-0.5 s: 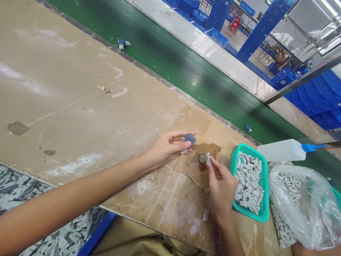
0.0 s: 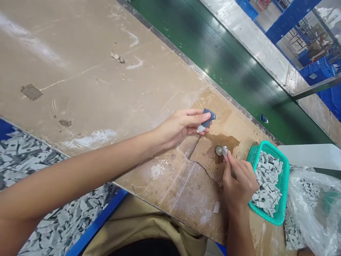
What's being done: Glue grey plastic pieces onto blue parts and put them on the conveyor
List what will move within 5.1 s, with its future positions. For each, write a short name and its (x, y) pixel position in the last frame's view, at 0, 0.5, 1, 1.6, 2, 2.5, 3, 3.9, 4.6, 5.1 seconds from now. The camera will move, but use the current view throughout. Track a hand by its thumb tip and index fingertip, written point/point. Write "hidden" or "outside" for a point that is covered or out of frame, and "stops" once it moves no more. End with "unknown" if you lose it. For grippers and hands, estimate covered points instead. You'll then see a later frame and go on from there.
blue plastic part: (207, 119) (212, 122) (212, 126) (201, 144) (199, 149) (199, 151) (196, 150) (183, 135) (174, 42) (165, 31)
blue plastic part: (264, 119) (264, 119) (264, 119) (264, 119) (264, 119) (264, 119) (264, 119) (264, 119) (264, 119) (233, 101)
small grey plastic piece: (225, 150) (222, 150) (222, 150) (217, 150) (208, 152) (203, 151) (198, 147) (186, 129) (178, 45) (169, 33)
left hand: (214, 117)/(211, 121) (215, 122)/(214, 126) (217, 132)/(214, 127) (217, 154)/(214, 145) (217, 165)/(215, 155) (221, 166)/(215, 158) (223, 167)/(213, 157) (204, 141)/(208, 135) (211, 44)/(192, 33) unknown
right hand: (226, 159)/(225, 151) (224, 159)/(221, 152) (227, 159)/(224, 152) (233, 161)/(231, 152) (231, 168)/(229, 160) (227, 167)/(220, 156) (228, 171)/(220, 156) (216, 158)/(214, 130) (290, 190)/(279, 179) unknown

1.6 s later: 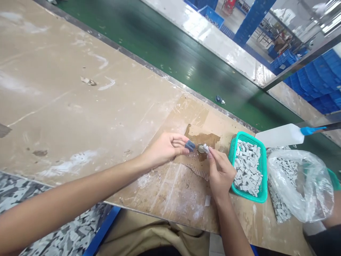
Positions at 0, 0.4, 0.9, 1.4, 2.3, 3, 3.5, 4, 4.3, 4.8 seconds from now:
blue plastic part: (190, 146) (189, 152) (189, 154) (186, 153) (171, 141) (147, 55) (136, 47) (122, 37) stops
blue plastic part: (220, 100) (220, 100) (220, 100) (220, 100) (220, 100) (220, 100) (219, 99) (216, 97) (190, 135) (184, 140)
small grey plastic piece: (206, 149) (197, 153) (193, 152) (188, 150) (173, 135) (152, 58) (141, 48) (127, 37) stops
small grey plastic piece: hidden hidden hidden hidden hidden hidden hidden hidden (257, 157) (214, 156)
left hand: (194, 153)/(193, 145) (196, 162)/(194, 154) (199, 162)/(194, 157) (200, 162)/(192, 156) (182, 144)/(185, 137) (176, 56)/(158, 49) unknown
right hand: (211, 155)/(208, 148) (208, 162)/(204, 156) (206, 162)/(197, 154) (206, 165)/(194, 154) (193, 156)/(184, 132) (265, 170)/(255, 162) unknown

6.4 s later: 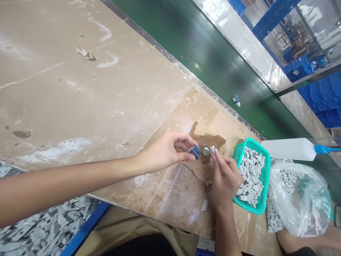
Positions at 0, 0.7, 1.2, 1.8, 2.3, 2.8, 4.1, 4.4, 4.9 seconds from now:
blue plastic part: (195, 151) (195, 163) (192, 155) (177, 130) (179, 48) (160, 27) stops
blue plastic part: (236, 101) (236, 101) (236, 101) (236, 101) (236, 101) hidden (195, 135) (199, 136) (202, 142)
small grey plastic piece: (213, 150) (198, 161) (196, 153) (180, 124) (183, 49) (165, 29) stops
left hand: (198, 161)/(196, 150) (200, 171)/(199, 162) (199, 163)/(202, 150) (197, 129)/(194, 123) (199, 50)/(191, 40) unknown
right hand: (216, 161)/(217, 150) (206, 172)/(204, 162) (204, 164)/(201, 151) (284, 182)/(275, 173) (278, 183)/(268, 174) (246, 158)/(244, 162) (214, 160)/(214, 149) (209, 160)/(209, 150) (211, 159)/(210, 151)

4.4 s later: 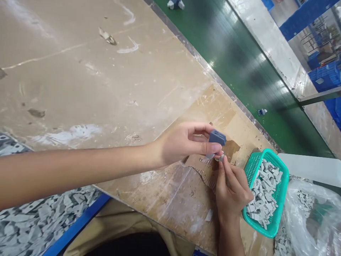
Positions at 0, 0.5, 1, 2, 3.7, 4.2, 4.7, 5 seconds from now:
blue plastic part: (216, 140) (216, 146) (215, 157) (209, 168) (195, 31) (177, 16) stops
blue plastic part: (262, 112) (262, 112) (262, 112) (262, 112) (262, 112) (262, 68) (272, 115) (225, 136)
small grey plastic piece: (222, 156) (227, 159) (232, 163) (207, 166) (196, 37) (182, 17) stops
left hand: (226, 151)/(221, 142) (222, 157)/(221, 150) (219, 168)/(218, 158) (215, 177)/(218, 172) (221, 41)/(213, 32) (224, 67)/(219, 62) (231, 110)/(231, 97) (219, 139)/(221, 129)
right hand: (221, 166)/(224, 156) (224, 167)/(226, 158) (234, 173)/(241, 165) (223, 181)/(222, 169) (273, 183)/(265, 176) (262, 171)/(254, 174) (252, 166)/(249, 165) (274, 176)/(267, 167)

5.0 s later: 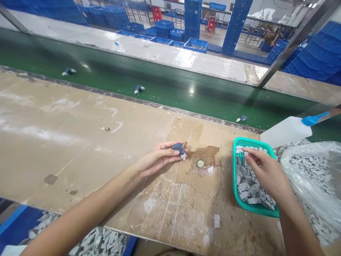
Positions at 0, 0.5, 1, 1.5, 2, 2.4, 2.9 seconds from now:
blue plastic part: (179, 149) (168, 160) (164, 161) (161, 162) (157, 161) (167, 167) (155, 167)
small grey plastic piece: (240, 149) (181, 162) (162, 161) (160, 161) (159, 160) (147, 159) (151, 164)
left hand: (180, 153)/(183, 144) (182, 164)/(187, 157) (182, 165)/(187, 158) (183, 168)/(188, 160) (183, 168)/(187, 162) (188, 178)/(190, 171) (184, 177)/(190, 168)
right hand: (244, 157)/(240, 152) (206, 167)/(203, 159) (203, 169)/(200, 163) (202, 169)/(199, 163) (204, 168)/(199, 162) (202, 175)/(199, 168) (195, 181)/(185, 173)

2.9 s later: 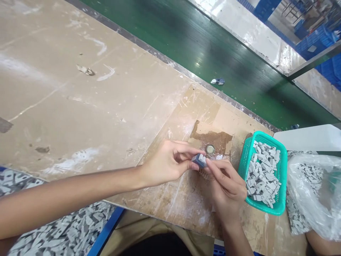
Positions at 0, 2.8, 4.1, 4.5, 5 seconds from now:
blue plastic part: (199, 161) outside stops
blue plastic part: (217, 82) (220, 143) (198, 143) (192, 140) (192, 140)
small grey plastic piece: (202, 159) outside stops
small grey plastic piece: hidden (248, 156) (217, 148) (213, 147) (211, 148)
left hand: (197, 164)/(207, 155) (212, 143)/(211, 136) (201, 147)/(202, 136) (199, 147)/(199, 136) (198, 149)/(200, 137)
right hand: (209, 170)/(205, 162) (250, 159)/(246, 154) (220, 156)/(219, 149) (217, 156)/(215, 150) (215, 155)/(213, 151)

